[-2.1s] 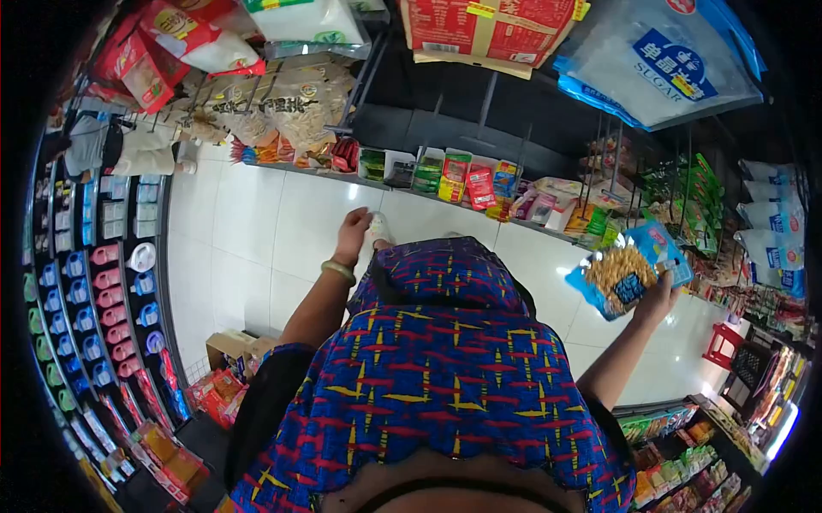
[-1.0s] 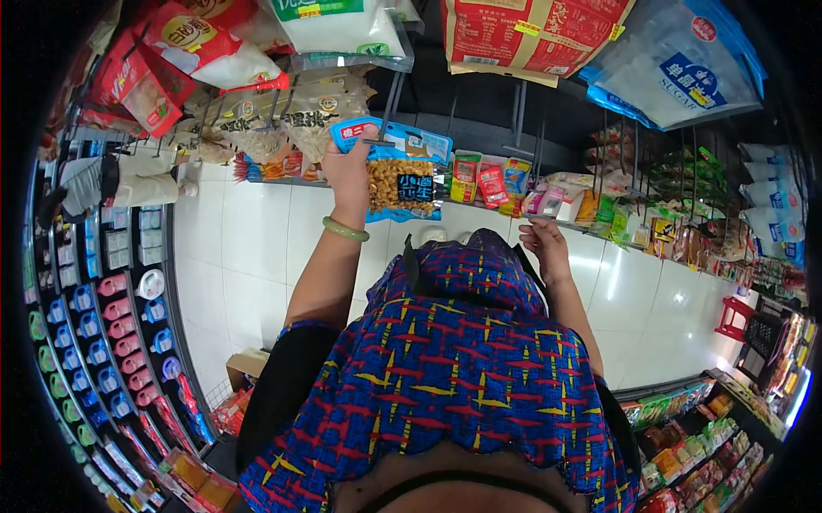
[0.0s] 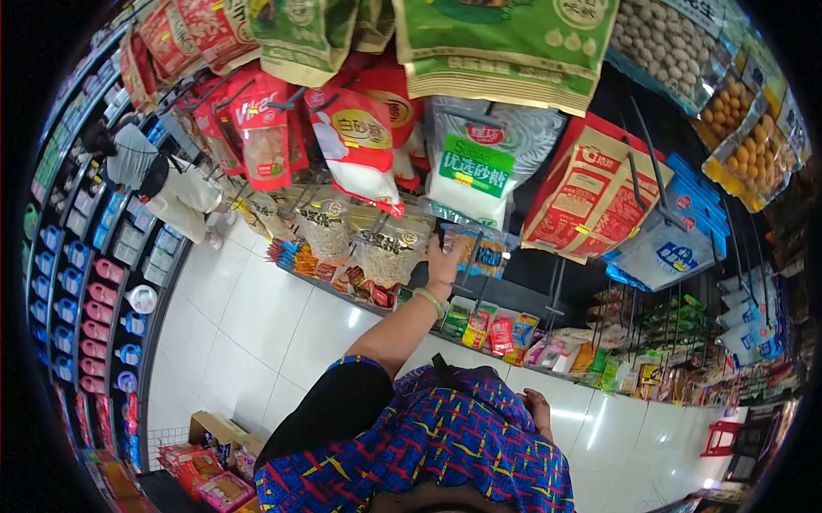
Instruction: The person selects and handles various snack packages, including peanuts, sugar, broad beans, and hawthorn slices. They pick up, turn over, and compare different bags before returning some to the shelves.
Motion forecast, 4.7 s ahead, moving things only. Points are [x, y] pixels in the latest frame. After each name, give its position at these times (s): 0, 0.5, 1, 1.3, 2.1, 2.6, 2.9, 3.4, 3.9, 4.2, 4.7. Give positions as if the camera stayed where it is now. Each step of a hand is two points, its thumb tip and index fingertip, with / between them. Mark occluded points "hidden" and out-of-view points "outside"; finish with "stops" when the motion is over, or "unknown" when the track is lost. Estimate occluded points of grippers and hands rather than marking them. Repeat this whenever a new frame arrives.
green peanut bag: hidden hidden hidden hidden hidden hidden hidden hidden hidden [649, 370] [596, 359]
green peanut bag: hidden hidden hidden hidden [664, 343] [664, 343] [666, 344] [668, 349] [657, 406] [623, 384] [586, 375]
left hand: [462, 240]/[451, 235] [385, 348]/[376, 348] [441, 349]/[436, 349] [502, 382]/[497, 375] [513, 415]/[506, 410] [528, 412]/[524, 409] [502, 428]/[498, 423] [521, 410]/[518, 406] [615, 393]/[613, 376] [633, 373]/[632, 367] [577, 346]/[576, 340]
right hand: [533, 391]/[526, 389] [531, 381]/[525, 377] [562, 411]/[560, 410] [604, 417]/[601, 416] [673, 388]/[678, 381] [696, 355]/[704, 346] [697, 348]/[702, 335] [696, 357]/[694, 355] [693, 394]/[691, 393] [661, 380]/[657, 379] [636, 380]/[627, 369]

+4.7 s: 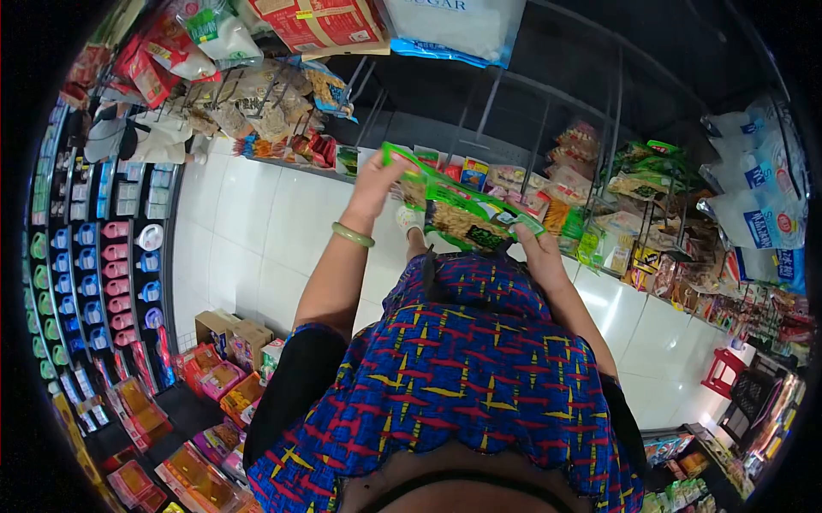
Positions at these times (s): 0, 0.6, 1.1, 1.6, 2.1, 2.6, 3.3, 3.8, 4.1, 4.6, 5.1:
green peanut bag: [414, 177] [363, 128] [396, 81] [383, 99] [383, 99] hidden hidden hidden hidden hidden hidden
green peanut bag: [473, 218] [493, 216] [492, 220] [439, 189] [373, 147] [398, 96] stops
green peanut bag: [645, 185] [645, 185] [645, 185] [645, 185] [645, 185] [645, 185] [652, 185] [648, 180] [651, 198] [649, 206] [656, 191]
left hand: [408, 164]/[409, 156] [329, 109]/[329, 107] [355, 64]/[355, 71] [417, 154]/[413, 149] [343, 106]/[339, 104] [363, 73]/[359, 63] [361, 271]/[356, 270] [382, 274]/[377, 271] [392, 270]/[387, 266] [397, 275]/[393, 270] [404, 263]/[400, 258]
right hand: [517, 228]/[508, 208] [526, 220]/[515, 220] [527, 223]/[517, 226] [501, 199]/[489, 192] [555, 225]/[544, 218] [661, 207]/[668, 203] [690, 167]/[697, 158] [691, 178]/[694, 174] [693, 200]/[697, 195] [701, 212]/[696, 203] [671, 215]/[672, 212]

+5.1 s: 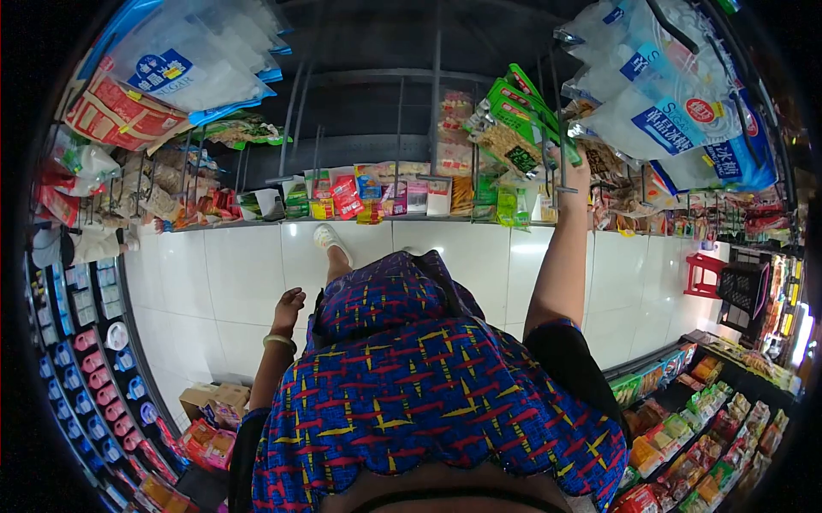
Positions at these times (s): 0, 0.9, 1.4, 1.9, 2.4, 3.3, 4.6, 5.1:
green peanut bag: [528, 85] [517, 198] [425, 245] [301, 243] [210, 212] [209, 194] [230, 131] [230, 131]
green peanut bag: hidden hidden hidden hidden hidden hidden [256, 222] [217, 192]
green peanut bag: [514, 135] [533, 258] [442, 286] [402, 282] [375, 280] [383, 258] [300, 257] [297, 253]
left hand: [303, 295]/[302, 290] [317, 284]/[313, 278] [410, 255]/[410, 212] [286, 244]/[288, 221] [194, 200]/[194, 191] [188, 191]/[189, 185] [241, 232]/[244, 214] [188, 197]/[189, 188]
right hand: [551, 152]/[555, 148] [577, 239]/[575, 232] [511, 243]/[515, 242] [509, 227]/[507, 212] [494, 232]/[492, 217] [490, 231]/[490, 219] [386, 216]/[375, 197] [390, 224]/[380, 210]

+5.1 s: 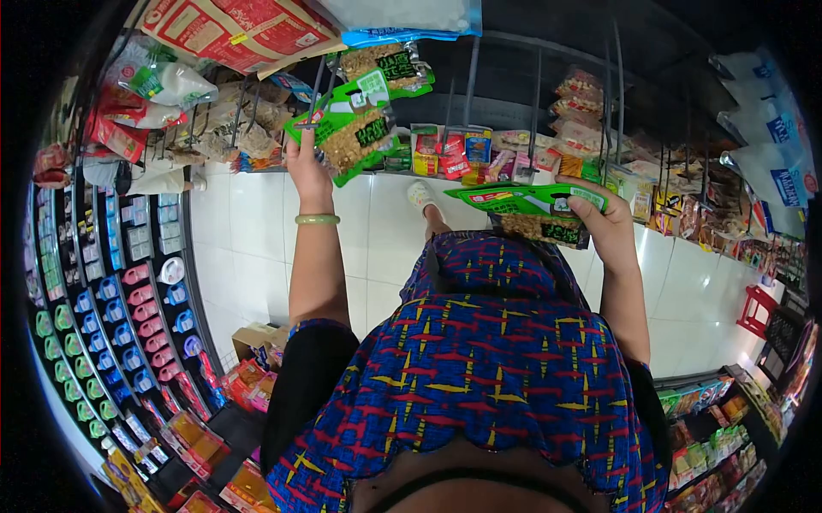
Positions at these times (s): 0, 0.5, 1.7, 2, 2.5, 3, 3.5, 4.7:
green peanut bag: [351, 128] [344, 133] [385, 65] [385, 65] [385, 65] hidden hidden hidden
green peanut bag: hidden hidden hidden [376, 168] [345, 129] [380, 78] [380, 78] hidden
green peanut bag: [536, 213] [536, 211] [484, 195] [471, 192] [496, 196] [496, 201] [338, 135] [364, 88]
left hand: [307, 130]/[307, 121] [298, 127]/[299, 121] [394, 162]/[426, 156] [355, 163]/[371, 148] [293, 122]/[302, 117] [407, 169]/[419, 152] [291, 136]/[290, 128] [380, 209]/[380, 211]
right hand: [572, 198]/[561, 182] [568, 196]/[559, 180] [536, 181]/[521, 161] [516, 174]/[498, 152] [535, 185]/[522, 165] [537, 196]/[522, 176] [542, 206]/[524, 184] [702, 226]/[706, 220]

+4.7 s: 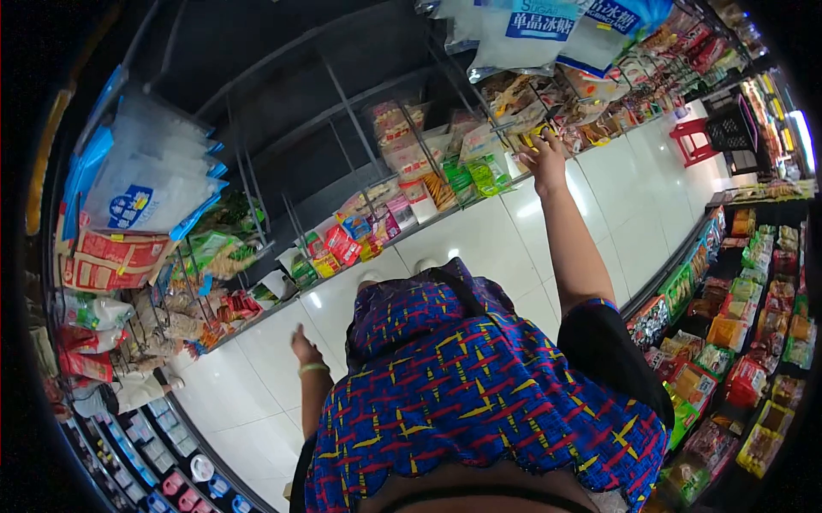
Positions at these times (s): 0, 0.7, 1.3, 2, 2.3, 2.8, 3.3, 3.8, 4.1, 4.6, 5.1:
yellow peanut bag: hidden hidden hidden hidden [527, 116] [368, 216] [307, 258] [303, 254] [307, 245] [304, 259] [309, 259]
yellow peanut bag: hidden hidden hidden [540, 116] [568, 154] [415, 225] [395, 234] [410, 238] [405, 242] [409, 246] [401, 249]
left hand: [296, 327]/[300, 328] [312, 308]/[312, 306] [416, 332]/[410, 331] [423, 324]/[418, 323] [411, 281]/[403, 277] [353, 254]/[344, 234] [262, 277]/[266, 267] [254, 273]/[257, 262] [247, 249]/[254, 241] [247, 267]/[253, 259] [252, 271]/[260, 263]
right hand: [535, 140]/[540, 131] [555, 82]/[558, 75] [552, 44]/[537, 37] [570, 92]/[568, 81] [601, 125]/[597, 113] [434, 194]/[422, 185] [401, 220]/[394, 212] [421, 229]/[415, 222] [415, 231]/[409, 226] [415, 236]/[410, 232] [408, 241]/[401, 234]

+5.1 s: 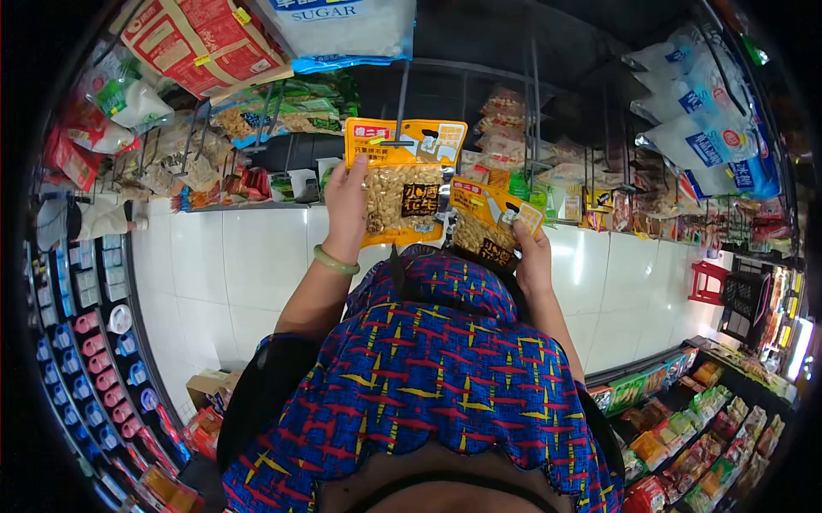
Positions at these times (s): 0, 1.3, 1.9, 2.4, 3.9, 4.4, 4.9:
yellow peanut bag: [403, 181] [427, 73] stops
yellow peanut bag: [488, 224] [440, 210] [414, 170] [475, 133] stops
silver and blue rock sugar bag: [708, 144] [708, 144] [708, 144] [708, 144] [631, 93] [621, 74] outside
silver and blue rock sugar bag: hidden hidden hidden hidden [730, 116] [722, 112] [744, 156]
left hand: [361, 156]/[369, 154] [423, 175]/[419, 167] [384, 125]/[376, 124] [384, 134]/[361, 128] [655, 53]/[621, 19] [650, 7]/outside outside
right hand: [519, 224]/[513, 214] [480, 219]/[475, 201] [507, 238]/[495, 227] [592, 223]/[588, 210] [728, 152]/[743, 139] [735, 151]/[743, 140] [761, 178]/[760, 169]

